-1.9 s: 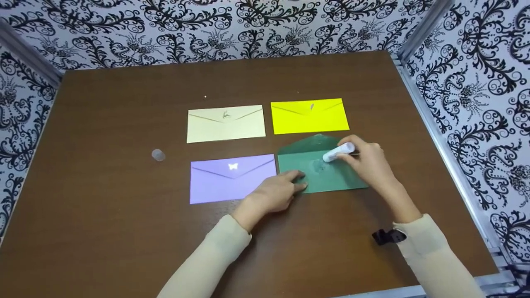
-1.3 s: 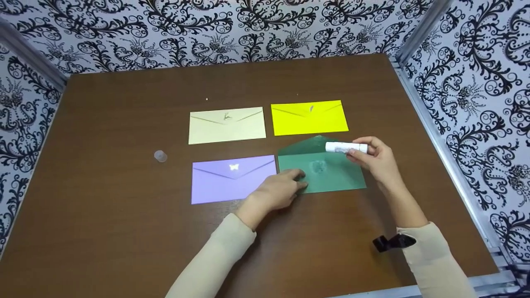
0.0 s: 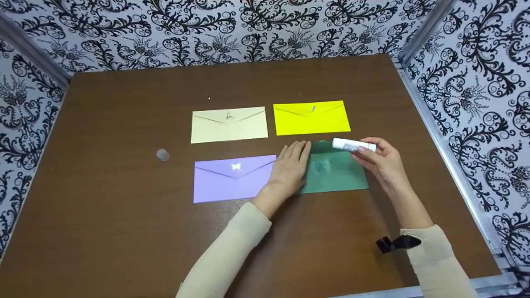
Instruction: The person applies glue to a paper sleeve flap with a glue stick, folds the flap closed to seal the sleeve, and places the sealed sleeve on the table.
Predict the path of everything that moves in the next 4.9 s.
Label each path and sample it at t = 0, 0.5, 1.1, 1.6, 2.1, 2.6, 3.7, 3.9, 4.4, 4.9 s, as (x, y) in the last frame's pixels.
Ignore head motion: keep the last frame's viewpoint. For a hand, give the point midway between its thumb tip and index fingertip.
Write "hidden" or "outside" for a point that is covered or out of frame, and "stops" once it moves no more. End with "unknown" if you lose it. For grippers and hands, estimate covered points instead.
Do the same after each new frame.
white glue stick: (354, 146) (356, 146) (355, 146) (351, 146) (348, 146) (346, 147) (341, 147) (341, 146) (332, 142) (314, 141)
left hand: (309, 164) (312, 167) (314, 174) (318, 176) (319, 177) (322, 179) (328, 183) (326, 181) (308, 165) (295, 152)
right hand: (362, 148) (364, 148) (364, 148) (360, 149) (356, 149) (355, 149) (350, 149) (349, 148) (341, 143) (323, 142)

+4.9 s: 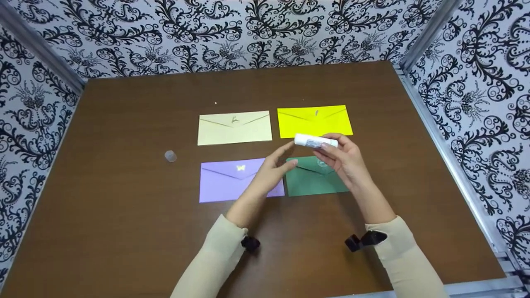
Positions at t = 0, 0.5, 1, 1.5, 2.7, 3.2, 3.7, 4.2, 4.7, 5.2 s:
white glue stick: (316, 142) (296, 151) (286, 155) (275, 153) (271, 156) stops
left hand: (297, 153) (291, 158) (283, 156) (274, 153) (270, 156) stops
right hand: (325, 144) (305, 153) (294, 157) (291, 159) (285, 166) (287, 163) stops

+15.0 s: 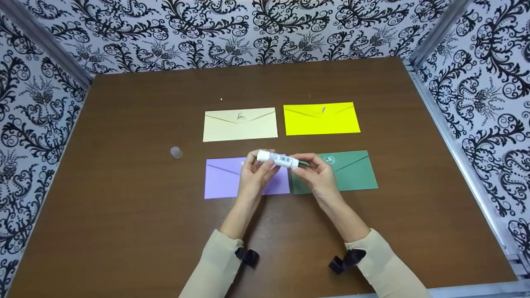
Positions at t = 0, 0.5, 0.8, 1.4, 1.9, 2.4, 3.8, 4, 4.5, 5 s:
small translucent glue cap: (176, 152) (176, 152) (176, 152) (176, 152) (178, 151) (180, 154) (258, 152) (260, 154) (264, 156) (266, 157)
left hand: (271, 158) (237, 138) (223, 133) (190, 136) (183, 149) (183, 155) (257, 154) (259, 155) (264, 157) (266, 158)

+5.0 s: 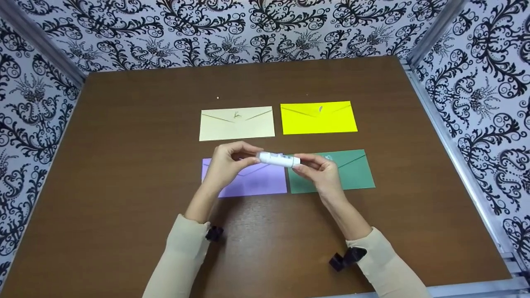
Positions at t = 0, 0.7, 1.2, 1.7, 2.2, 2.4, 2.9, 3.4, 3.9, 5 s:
white glue stick: (280, 159) (279, 158) (279, 161) (287, 136) (319, 96) (331, 87) (349, 75) (356, 81) (357, 86) (356, 87)
small translucent glue cap: (263, 156) (263, 153) (270, 156) (283, 130) (318, 84) (332, 75) (352, 64) (360, 71) (361, 76) (362, 77)
left hand: (263, 158) (262, 154) (272, 157) (273, 153) (269, 160) (268, 161) unknown
right hand: (297, 163) (294, 163) (283, 165) (291, 142) (321, 98) (334, 88) (351, 77) (359, 81) (361, 86) unknown

